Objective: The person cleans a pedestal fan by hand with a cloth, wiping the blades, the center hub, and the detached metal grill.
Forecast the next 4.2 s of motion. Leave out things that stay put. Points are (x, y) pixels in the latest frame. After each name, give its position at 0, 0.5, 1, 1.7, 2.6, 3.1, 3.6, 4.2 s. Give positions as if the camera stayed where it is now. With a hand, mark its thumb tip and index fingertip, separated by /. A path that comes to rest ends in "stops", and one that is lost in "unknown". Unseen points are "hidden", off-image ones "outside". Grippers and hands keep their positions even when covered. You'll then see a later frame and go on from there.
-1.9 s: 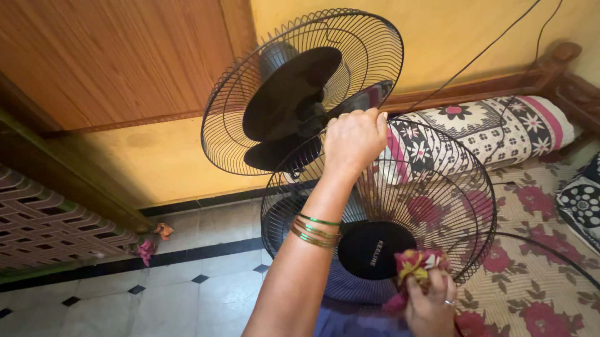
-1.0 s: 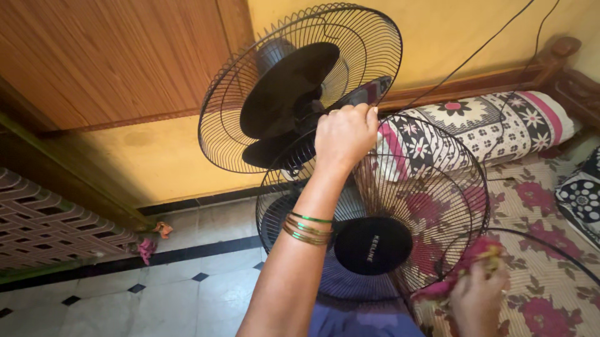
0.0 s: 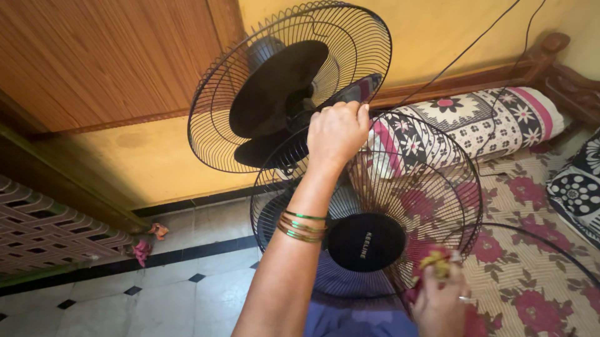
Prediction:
pink and yellow cloth: (429, 271) (465, 267) (414, 275) (418, 249) (399, 253) (464, 210) (395, 265) (379, 237)
right hand: (425, 285)/(428, 266) (471, 269)/(476, 251) (434, 278)/(425, 258) (412, 271)/(407, 238) (406, 275)/(397, 244) (464, 206)/(477, 175) (409, 263)/(402, 251) (386, 250)/(380, 229)

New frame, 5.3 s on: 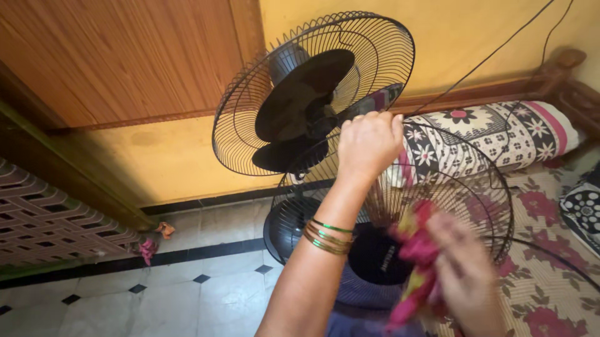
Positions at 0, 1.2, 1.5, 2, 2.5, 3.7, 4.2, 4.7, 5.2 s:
black wire front fan grill with logo cap: (390, 223) (388, 222) (384, 220) (384, 217) (381, 217) (364, 222) (394, 240) (370, 233) (370, 224)
pink and yellow cloth: (417, 257) (437, 213) (398, 257) (433, 230) (481, 231) (384, 283) (533, 224) (505, 155) (401, 217)
left hand: (403, 115)/(388, 129) (412, 124)/(382, 128) (408, 124)/(382, 124) (401, 122)/(377, 125) (362, 124)/(345, 134) (304, 143)/(302, 146) (261, 212)/(269, 205) (373, 141)/(363, 138) (381, 124)/(370, 131)
right hand: (441, 256)/(430, 223) (445, 210)/(440, 182) (417, 276)/(402, 254) (441, 242)/(438, 216) (495, 230)/(507, 207) (408, 275)/(396, 264) (538, 190)/(524, 186) (529, 150)/(522, 139) (395, 249)/(397, 228)

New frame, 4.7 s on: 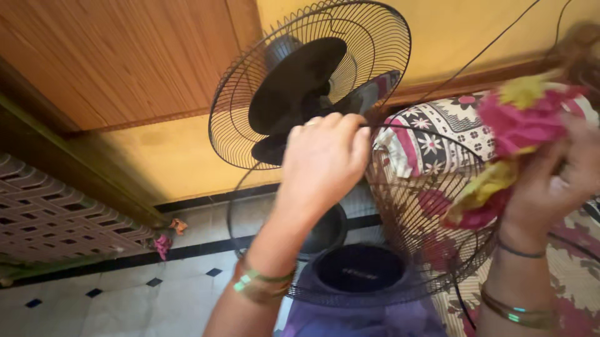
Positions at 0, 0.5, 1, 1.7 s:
black wire front fan grill with logo cap: (366, 223) (371, 214) stops
pink and yellow cloth: (511, 140) (403, 206) (437, 188) (427, 251)
left hand: (368, 129)/(358, 125) (381, 111)/(371, 118) (378, 111)/(369, 118) (377, 111)/(368, 116)
right hand: (537, 135)/(530, 123) (397, 239)/(398, 218) (458, 172)/(456, 155) (446, 253)/(439, 228)

